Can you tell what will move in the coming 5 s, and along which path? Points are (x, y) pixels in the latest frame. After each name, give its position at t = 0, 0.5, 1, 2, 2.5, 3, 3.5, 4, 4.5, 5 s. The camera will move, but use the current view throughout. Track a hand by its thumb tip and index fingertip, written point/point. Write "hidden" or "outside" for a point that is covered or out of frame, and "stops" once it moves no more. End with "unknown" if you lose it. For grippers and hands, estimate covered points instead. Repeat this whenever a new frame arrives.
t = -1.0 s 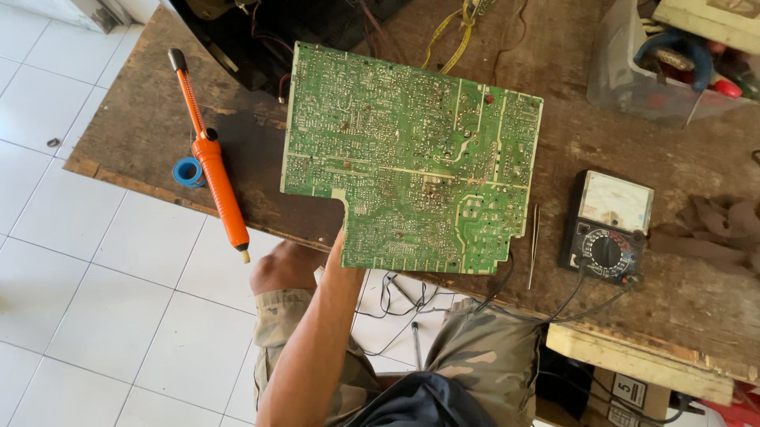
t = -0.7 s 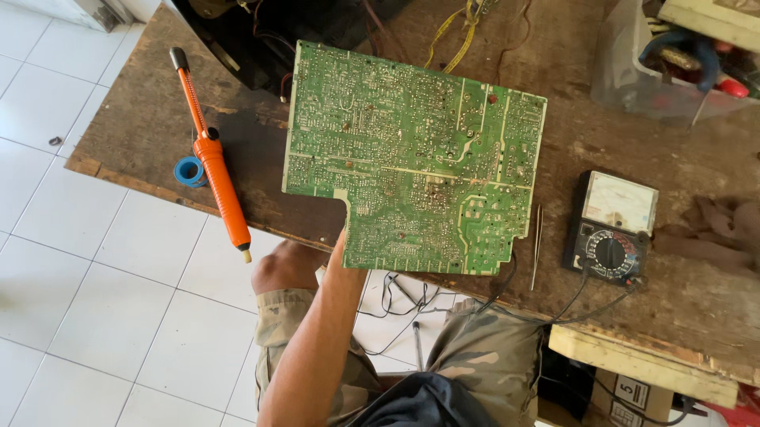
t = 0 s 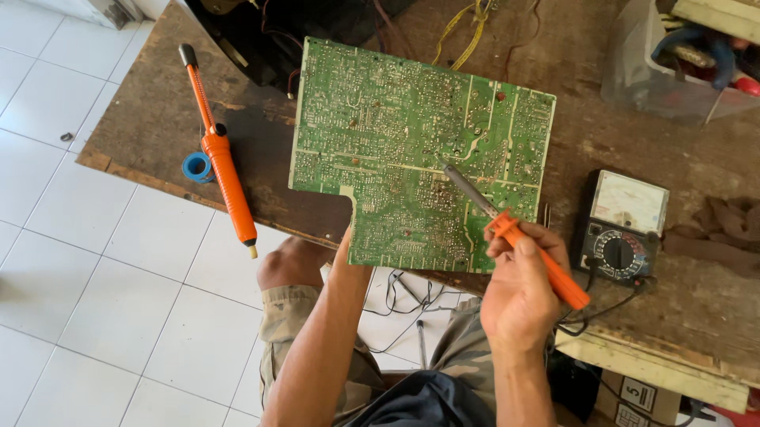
orange-handled soldering iron: (518, 237) (504, 238) (500, 241) (494, 242) (494, 241) (496, 242) (497, 239) (494, 240) (496, 240) (501, 241)
right hand: (523, 249)/(521, 233) (508, 243)/(510, 234) (504, 247)/(507, 236) (496, 249)/(504, 236) (495, 249)/(503, 237) (496, 249)/(505, 236) stops

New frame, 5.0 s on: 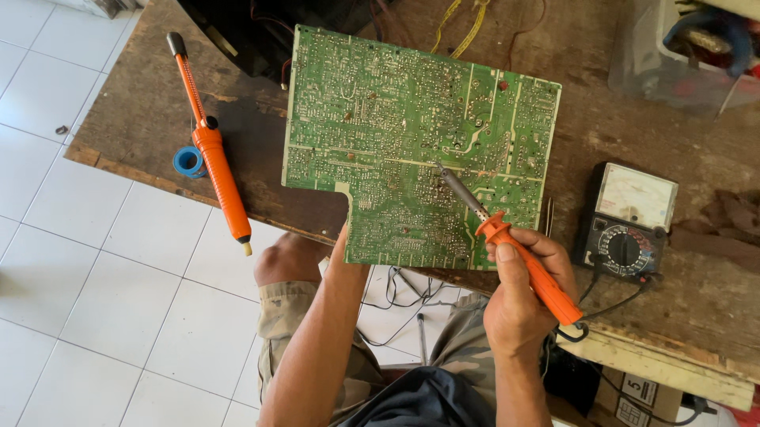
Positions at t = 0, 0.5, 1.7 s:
orange-handled soldering iron: (507, 242) (503, 243) (654, 191)
left hand: (384, 191)/(399, 184) (383, 184)/(400, 184) (372, 189)/(378, 192)
right hand: (507, 250)/(516, 236) (505, 250)/(513, 236) (665, 197)/(674, 185)

